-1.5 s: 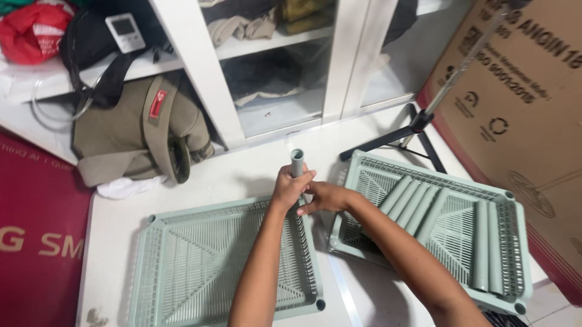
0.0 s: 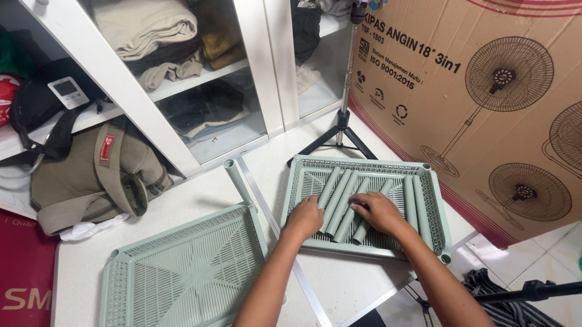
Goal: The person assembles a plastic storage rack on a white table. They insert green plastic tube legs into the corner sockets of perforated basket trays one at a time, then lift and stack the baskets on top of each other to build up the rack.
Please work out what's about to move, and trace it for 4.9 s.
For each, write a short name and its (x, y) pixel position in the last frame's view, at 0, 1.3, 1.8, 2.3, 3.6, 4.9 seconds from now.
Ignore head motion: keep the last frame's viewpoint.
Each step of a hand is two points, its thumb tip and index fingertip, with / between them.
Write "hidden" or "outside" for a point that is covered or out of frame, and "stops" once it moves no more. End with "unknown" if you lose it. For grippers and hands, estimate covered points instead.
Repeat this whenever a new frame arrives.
green perforated basket tray: (186, 271) (186, 271) (186, 271) (185, 280) (176, 262) (177, 265)
green plastic tube leg: (336, 199) (319, 221) (275, 217) (190, 251) (246, 267) (245, 263)
left hand: (320, 209)/(315, 197) (320, 238)/(319, 237) (259, 247)/(256, 220) (175, 258)/(172, 244) (254, 274)/(247, 254) (247, 257)/(256, 266)
right hand: (354, 207)/(353, 200) (337, 170)/(328, 181) (319, 183)/(305, 192) (271, 309)/(263, 265) (268, 282)/(263, 265) (273, 285)/(272, 273)

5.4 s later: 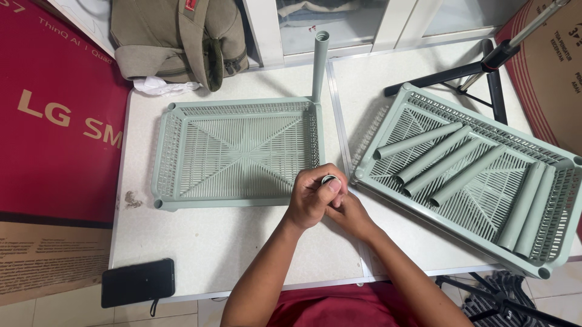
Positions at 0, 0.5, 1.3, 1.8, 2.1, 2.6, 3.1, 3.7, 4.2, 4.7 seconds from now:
green plastic tube leg: (327, 185) (328, 187) (332, 191) (332, 192) (333, 188) (333, 174) (332, 174) (334, 174) (335, 173) (337, 167)
left hand: (336, 181)/(340, 193) (338, 182)/(337, 198) (360, 195)/(342, 199) (351, 200)/(330, 206) (354, 197)/(337, 204) (357, 169)/(339, 184) (351, 179)/(335, 188) (360, 174)/(348, 174) (356, 174)/(339, 186) (360, 177)/(344, 183)
right hand: (323, 210)/(327, 201) (325, 208)/(329, 199) (322, 209)/(323, 196) (324, 208)/(326, 202) (326, 206)/(324, 192) (324, 195)/(325, 178) (323, 193)/(326, 185) (326, 193)/(324, 178) (327, 194)/(327, 184) (321, 195)/(320, 183)

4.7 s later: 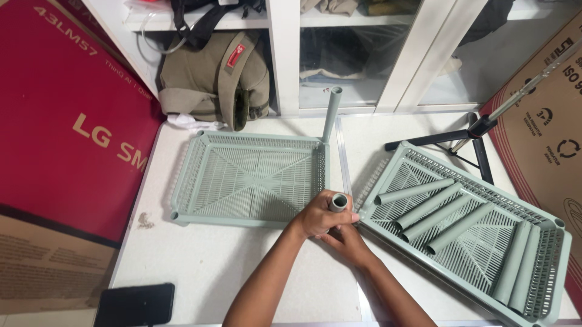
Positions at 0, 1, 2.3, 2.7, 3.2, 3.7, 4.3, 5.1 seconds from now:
green plastic tube leg: (336, 206) (350, 201) (341, 170) (328, 157) (337, 191) (337, 207) (340, 166) (331, 136)
left hand: (357, 217)/(341, 221) (345, 221)/(333, 225) (350, 219)/(340, 224) (344, 227)/(335, 226) (352, 220)/(337, 223) (351, 205)/(341, 205) (346, 209)/(331, 217) (340, 227)/(325, 223)
right hand: (318, 235)/(318, 224) (320, 238)/(321, 223) (322, 240)/(323, 229) (322, 238)/(324, 223) (318, 235)/(320, 221) (317, 230)/(319, 209) (316, 236)/(321, 226) (321, 236)/(322, 225)

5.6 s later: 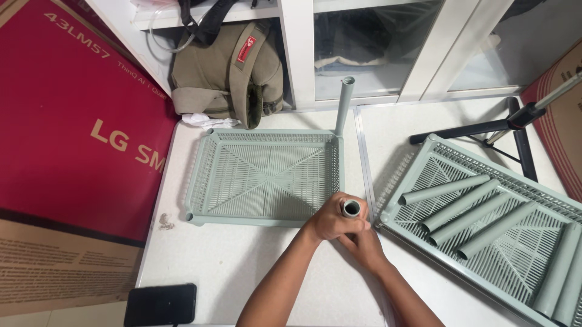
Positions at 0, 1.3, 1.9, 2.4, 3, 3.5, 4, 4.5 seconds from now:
green perforated basket tray: (266, 178) (277, 167) (291, 173) (294, 174) (290, 179) stops
green plastic tube leg: (349, 212) (397, 142) stops
green plastic tube leg: (445, 189) (445, 189) (445, 189) (445, 189) (445, 189) (452, 185) (450, 186) (455, 183)
left hand: (365, 225)/(350, 226) (288, 206)/(286, 198) (324, 204)/(318, 196) (330, 204)/(324, 196) (396, 211)/(411, 203) (414, 199)/(422, 185) (417, 205)/(415, 194) (425, 206)/(426, 187)
right hand: (338, 236)/(344, 225) (344, 228)/(353, 199) (339, 229)/(338, 209) (337, 233)/(333, 214) (427, 229)/(422, 215) (425, 219)/(437, 201) stops

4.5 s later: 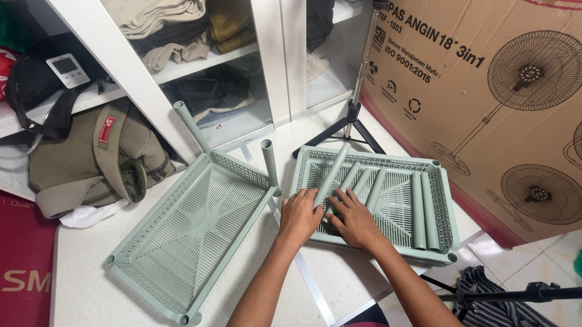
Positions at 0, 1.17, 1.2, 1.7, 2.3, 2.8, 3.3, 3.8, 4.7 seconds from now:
green perforated basket tray: (194, 235) (194, 235) (194, 235) (194, 235) (194, 235) (191, 231) (203, 220) stops
green plastic tube leg: (330, 178) (307, 202) (307, 201) (296, 215) (251, 220) (118, 297) (155, 322) (163, 313) (161, 318)
left hand: (320, 205)/(315, 190) (295, 213)/(293, 188) (293, 213)/(291, 187) (295, 224)/(299, 210) (266, 232)/(269, 207) (137, 286)/(139, 284) (173, 311)/(172, 310) (181, 305)/(182, 303) (181, 299)/(178, 306)
right hand: (328, 216)/(331, 197) (328, 209)/(327, 192) (328, 211)/(327, 194) (306, 225)/(313, 225) (274, 232)/(286, 249) (212, 309)/(205, 291) (204, 322)/(194, 296) (211, 314)/(202, 295) (210, 316)/(199, 301)

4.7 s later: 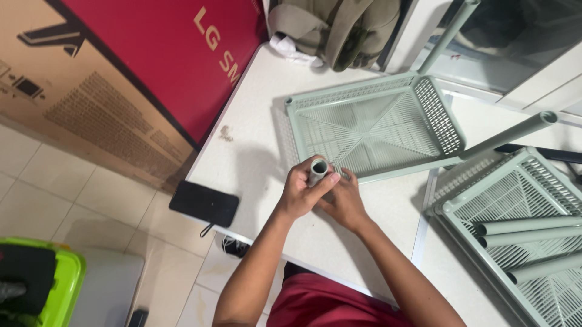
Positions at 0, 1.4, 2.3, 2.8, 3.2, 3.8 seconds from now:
left hand: (335, 175)/(328, 178) (335, 179)/(325, 179) (338, 177)/(322, 189) (328, 189)/(315, 190) (333, 175)/(324, 179) (333, 173)/(321, 185)
right hand: (316, 201)/(317, 184) (313, 201)/(315, 187) (323, 202)/(326, 200) (319, 199)/(316, 197) (311, 198)/(318, 184) (320, 197)/(321, 187)

